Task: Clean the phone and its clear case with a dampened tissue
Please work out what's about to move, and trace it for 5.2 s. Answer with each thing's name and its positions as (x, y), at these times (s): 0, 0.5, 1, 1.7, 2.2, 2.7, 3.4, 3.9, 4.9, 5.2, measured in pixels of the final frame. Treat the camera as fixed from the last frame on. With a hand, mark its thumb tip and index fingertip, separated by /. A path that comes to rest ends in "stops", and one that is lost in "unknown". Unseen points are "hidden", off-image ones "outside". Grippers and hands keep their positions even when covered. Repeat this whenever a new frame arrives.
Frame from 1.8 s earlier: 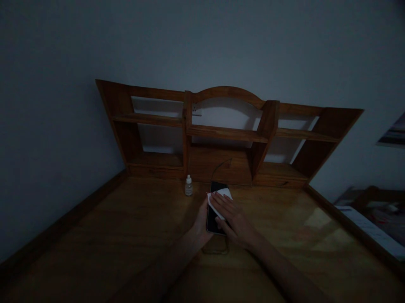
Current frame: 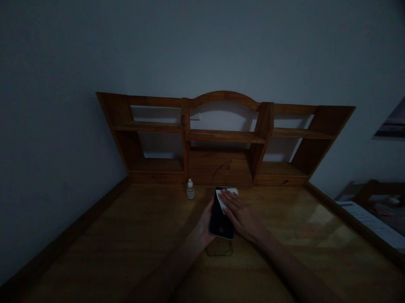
black smartphone: (223, 213) (221, 210) (218, 207) (225, 216) (219, 211) (220, 210) (220, 209) (224, 212) (215, 205) (218, 207)
folded white tissue: (226, 198) (223, 200) (219, 213) (230, 194) (220, 204) (216, 210) (218, 212) (225, 198) (217, 209) (221, 203)
right hand: (226, 211)/(221, 195) (224, 216)/(217, 199) (223, 224)/(211, 210) (227, 206)/(225, 189) (219, 219)/(215, 199) (219, 230)/(208, 214) (221, 221)/(211, 209) (226, 209)/(220, 194) (220, 222)/(211, 207) (221, 215)/(215, 199)

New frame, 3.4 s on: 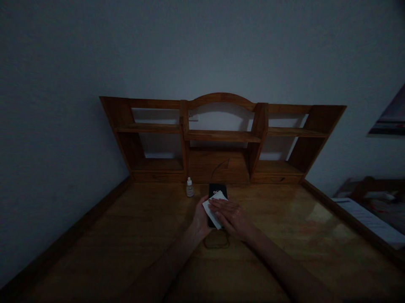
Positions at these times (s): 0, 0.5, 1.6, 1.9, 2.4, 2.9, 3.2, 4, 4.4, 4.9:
black smartphone: (218, 205) (221, 208) (212, 202) (216, 203) (221, 208) (221, 209) (220, 209) (217, 205) (215, 203) (211, 200)
folded white tissue: (215, 208) (222, 195) (214, 205) (218, 200) (226, 191) (228, 189) (229, 189) (223, 196) (221, 196) (217, 204)
left hand: (212, 196)/(219, 199) (215, 196)/(222, 196) (208, 193)/(215, 197) (211, 194)/(218, 195) (215, 194)/(226, 194) (216, 195)/(226, 196) (216, 195)/(226, 196) (211, 194)/(221, 194) (210, 194)/(219, 193) (206, 193)/(213, 193)
right hand: (218, 216)/(208, 205) (222, 205)/(217, 191) (217, 217)/(209, 203) (218, 211)/(212, 195) (224, 202)/(222, 186) (225, 201)/(223, 185) (224, 200)/(224, 185) (220, 207)/(217, 191) (219, 208)/(216, 192) (218, 213)/(211, 201)

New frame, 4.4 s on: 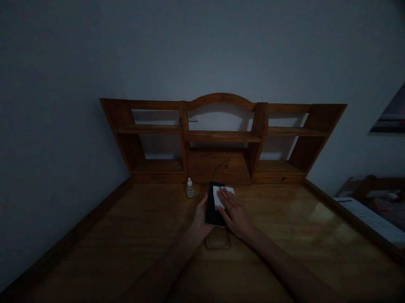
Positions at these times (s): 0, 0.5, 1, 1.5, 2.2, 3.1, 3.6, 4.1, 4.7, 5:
folded white tissue: (222, 197) (217, 205) (214, 215) (215, 203) (228, 192) (216, 211) (211, 214) (210, 215) stops
right hand: (220, 209)/(217, 192) (219, 213)/(212, 201) (218, 227)/(207, 216) (217, 216)/(210, 200) (227, 201)/(224, 189) (218, 219)/(209, 209) (215, 229)/(205, 214) (214, 232)/(204, 215) (214, 236)/(204, 213) (212, 244)/(203, 214)

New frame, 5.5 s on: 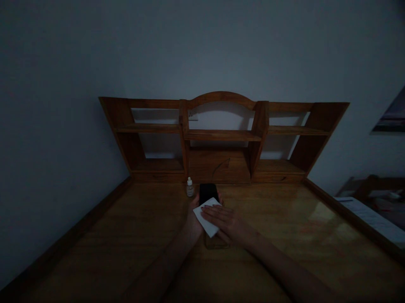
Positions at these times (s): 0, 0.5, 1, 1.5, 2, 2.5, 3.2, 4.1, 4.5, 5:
black smartphone: (209, 202) (208, 200) (211, 199) (222, 208) (223, 210) (220, 206) (214, 202) (222, 207) stops
folded white tissue: (208, 215) (218, 208) (216, 208) (220, 195) (231, 187) (229, 189) (220, 205) (226, 190) (227, 189) (220, 194)
left hand: (203, 193)/(215, 194) (202, 193)/(211, 190) (205, 193)/(213, 194) (215, 196)/(222, 195) (219, 195)/(230, 197) (214, 193)/(225, 195) (208, 193)/(219, 195) (213, 194)/(224, 193) (216, 195)/(226, 195) (214, 195)/(222, 195)
right hand: (217, 230)/(203, 215) (225, 223)/(214, 217) (223, 224)/(211, 213) (223, 210)/(214, 196) (231, 198)/(226, 185) (231, 200)/(224, 188) (225, 218)/(215, 212) (225, 204)/(221, 190) (225, 202)/(221, 188) (222, 209)/(215, 193)

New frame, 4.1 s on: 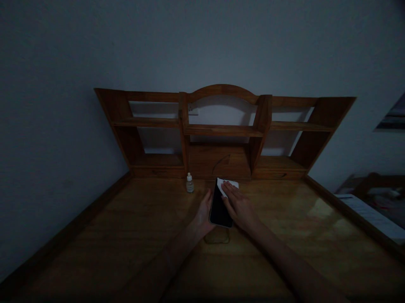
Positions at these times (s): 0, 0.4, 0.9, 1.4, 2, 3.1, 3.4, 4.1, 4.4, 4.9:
black smartphone: (222, 203) (222, 204) (220, 202) (219, 201) (219, 200) (214, 197) (212, 196) (218, 200) (220, 201) (222, 204)
folded white tissue: (227, 186) (227, 185) (221, 190) (213, 198) (215, 194) (221, 196) (219, 203) (212, 200) (220, 190) (233, 181)
right hand: (225, 199)/(221, 186) (226, 198)/(221, 184) (222, 204)/(215, 189) (218, 214)/(208, 199) (220, 208)/(211, 194) (226, 207)/(217, 198) (228, 216)/(216, 207) (219, 215)/(207, 202) (223, 204)/(214, 190) (233, 193)/(228, 180)

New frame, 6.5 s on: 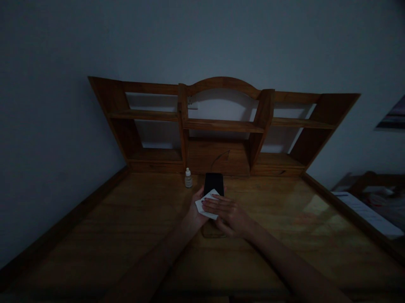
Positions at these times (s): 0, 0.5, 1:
folded white tissue: (208, 205) (211, 205) (219, 203)
right hand: (218, 220)/(202, 210) (223, 220)/(207, 213) (229, 218)/(215, 211)

